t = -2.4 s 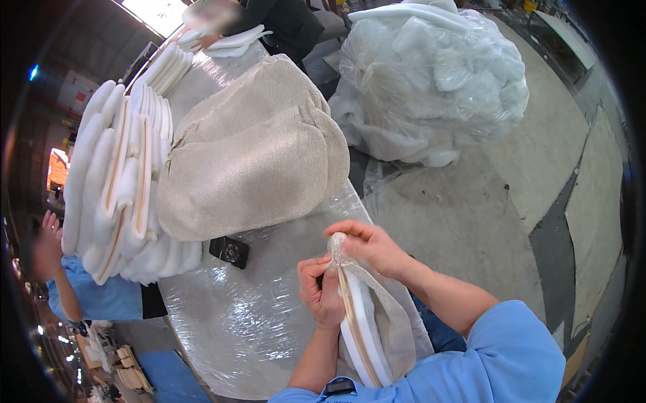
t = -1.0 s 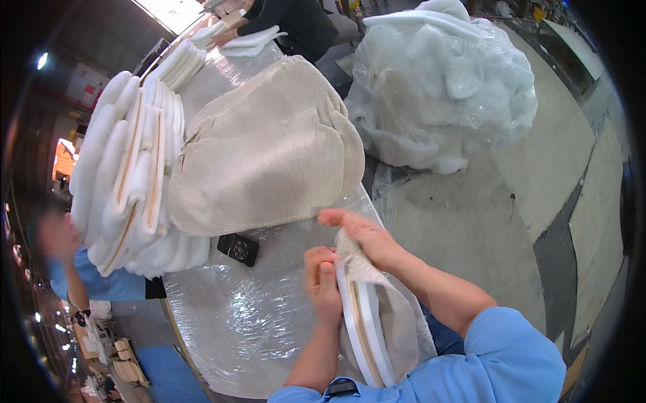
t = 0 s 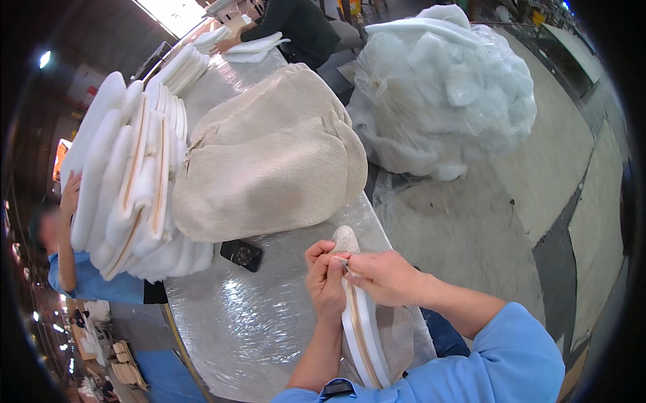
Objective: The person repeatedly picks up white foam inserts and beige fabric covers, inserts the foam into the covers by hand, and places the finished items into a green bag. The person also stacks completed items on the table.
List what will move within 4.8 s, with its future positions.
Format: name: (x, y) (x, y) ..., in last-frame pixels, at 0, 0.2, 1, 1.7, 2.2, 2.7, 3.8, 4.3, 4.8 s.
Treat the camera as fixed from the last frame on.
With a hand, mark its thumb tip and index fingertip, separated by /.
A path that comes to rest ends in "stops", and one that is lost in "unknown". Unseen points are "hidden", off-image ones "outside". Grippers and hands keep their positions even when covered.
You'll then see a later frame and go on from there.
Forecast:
beige fabric cushion cover: (389, 317) (402, 295) (394, 329) (403, 346) (406, 351) (406, 344) (400, 345) (387, 320) (394, 347)
white foam insert: (363, 330) (378, 307) hidden hidden hidden hidden hidden hidden hidden
left hand: (337, 259)/(346, 255) (316, 274)/(327, 267) (347, 382)/(328, 365) (342, 378)/(326, 355) (366, 378)/(324, 366) (371, 325)/(355, 321) (310, 360)/(326, 354) (291, 350)/(309, 339) (347, 368)/(312, 350)
right hand: (349, 278)/(353, 273) (379, 190)/(375, 206) (465, 245)/(439, 256) (465, 284)/(450, 281) (445, 334)/(461, 282) (415, 293)/(419, 283) (475, 275)/(454, 294) (461, 245)/(443, 249) (457, 322)/(453, 297)

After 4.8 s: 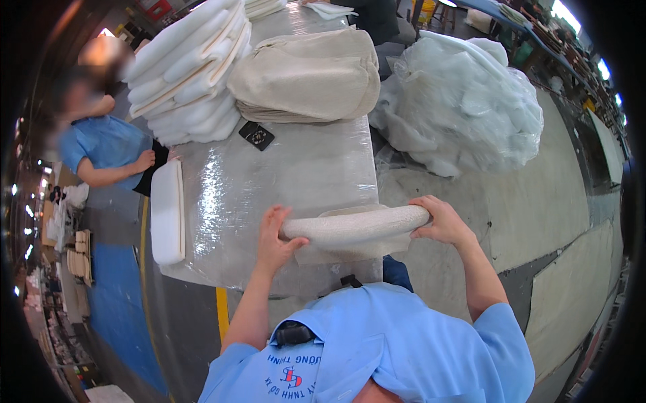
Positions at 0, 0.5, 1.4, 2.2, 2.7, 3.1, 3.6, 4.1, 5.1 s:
beige fabric cushion cover: (353, 228) (331, 210) (321, 220) (322, 212) (326, 211) (293, 222) (275, 242) (277, 233) (300, 256)
left hand: (308, 234)/(286, 207) (283, 166)/(289, 154) (315, 215)/(313, 205) (295, 165)/(306, 158) (319, 233)/(313, 218) (316, 287)/(302, 274) (252, 297)/(253, 296) (246, 290)/(254, 290) (259, 333)/(268, 310)
right hand: (411, 229)/(413, 207) (360, 272)/(365, 246) (323, 196)/(322, 184) (315, 149)/(304, 148) (340, 213)/(333, 209) (310, 243)/(310, 233) (302, 166)/(301, 166) (262, 277)/(243, 257) (331, 156)/(322, 174)

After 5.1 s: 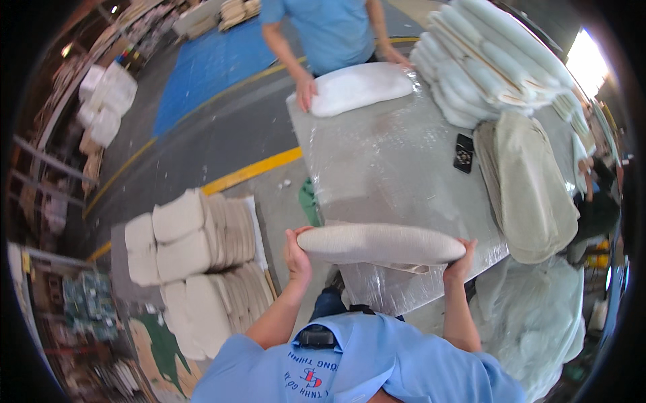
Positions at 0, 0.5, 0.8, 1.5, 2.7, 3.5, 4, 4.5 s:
beige fabric cushion cover: (380, 245) (388, 238) (367, 251) (193, 304) hidden hidden hidden hidden
stack of beige fabric covers: (553, 176) (553, 176) (553, 176) (553, 176) (553, 176) (553, 176) (553, 176) (561, 165)
left hand: (285, 231)/(310, 229) (299, 229)/(321, 227) (285, 262)/(308, 263) (162, 324)/(167, 321) (262, 269)/(269, 266) (399, 228)/(394, 226) (428, 204)/(417, 204) (421, 215)/(406, 216)
right hand: (474, 238)/(456, 235) (471, 231)/(460, 223) (449, 237)/(444, 223) (226, 286)/(234, 278) (375, 343)/(378, 343) (502, 292)/(498, 292) (557, 233)/(548, 241) (563, 203)/(560, 203)

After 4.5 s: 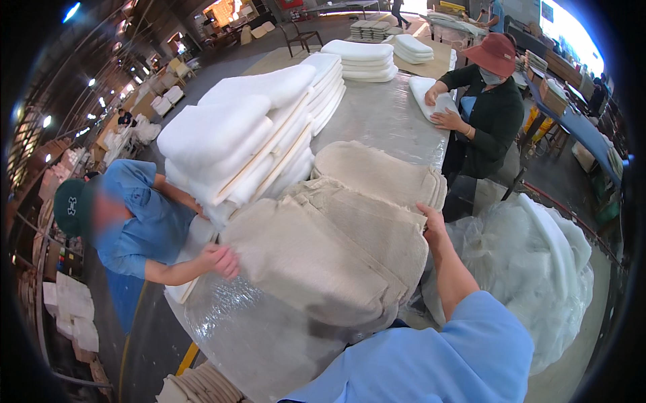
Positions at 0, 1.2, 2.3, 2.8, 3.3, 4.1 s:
stack of beige fabric covers: (378, 171) (377, 130) (331, 127) (345, 232) (356, 249) (358, 232)
beige fabric cushion cover: hidden hidden hidden (350, 219) (361, 240) (363, 221)
left hand: (256, 352)/(257, 351) (258, 393)/(255, 392) (266, 358)/(270, 352) (282, 340)/(286, 331) (291, 209)/(290, 192) (269, 332)/(269, 323)
right hand: (419, 199)/(421, 194) (407, 121)/(404, 113) (478, 201)/(453, 168) (395, 275)/(393, 255) (422, 286)/(426, 266) (276, 78)/(291, 92)

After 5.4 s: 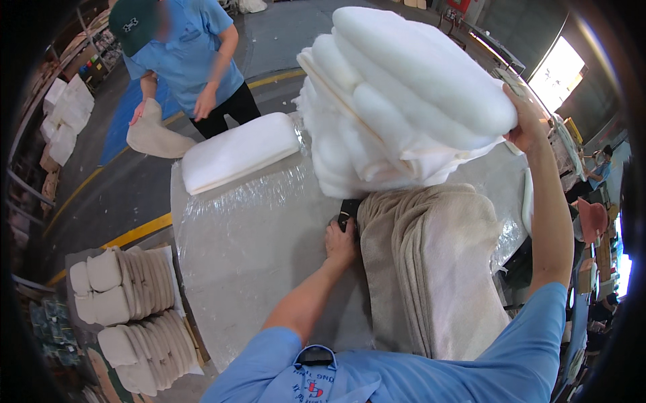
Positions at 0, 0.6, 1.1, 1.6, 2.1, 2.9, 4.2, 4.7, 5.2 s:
black smartphone: (348, 213) (348, 226) stops
white foam insert: (424, 71) (422, 32) (254, 244) (263, 343) (267, 353) (265, 341) (236, 370) (236, 379) (232, 381)
left hand: (357, 238)/(350, 215) (260, 337)/(253, 325) (250, 350)/(277, 322) (237, 347)/(250, 337) (208, 318)/(202, 297) (198, 349)/(211, 348) (173, 313)/(186, 319) (215, 374)/(224, 357) (214, 370)/(221, 358)
right hand: (501, 84)/(496, 97) (491, 18)/(518, 23) (398, 193)/(452, 113) (301, 394)/(331, 375) outside/(311, 395) (326, 304)/(334, 300) (323, 390)/(306, 382) (342, 371)/(345, 364) (430, 286)/(432, 282)

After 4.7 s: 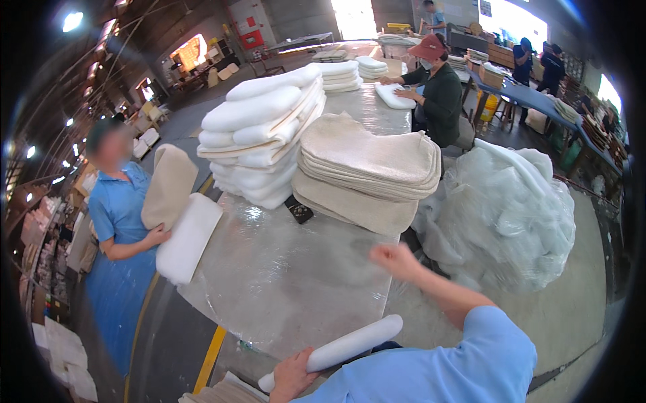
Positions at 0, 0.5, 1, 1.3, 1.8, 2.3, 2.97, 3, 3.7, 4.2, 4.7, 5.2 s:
beige fabric cushion cover: (369, 147) (366, 147) (333, 195) (329, 317) (314, 295) (304, 281) (337, 266) (337, 265) (346, 272) (386, 272) (330, 308) (346, 317)
left hand: (321, 372)/(311, 350) (318, 372)/(310, 352) (323, 382)/(312, 354) (293, 335)/(287, 321) (273, 327)/(276, 325) (307, 329)/(309, 322) (298, 286)/(303, 285) (294, 286)/(299, 286) (311, 320)/(310, 301) (299, 363)/(309, 335) (284, 392)/(285, 377) (281, 393)/(283, 383)
right hand: (372, 257)/(371, 256) (342, 168)/(345, 169) (344, 216)/(343, 212) (333, 282)/(334, 280) (329, 294)/(319, 274) (320, 274)/(321, 272) (365, 262)/(359, 255) (366, 260)/(361, 253) (363, 257)/(357, 250) (353, 328)/(361, 308) (264, 362)/(279, 364) (293, 384)/(301, 378)

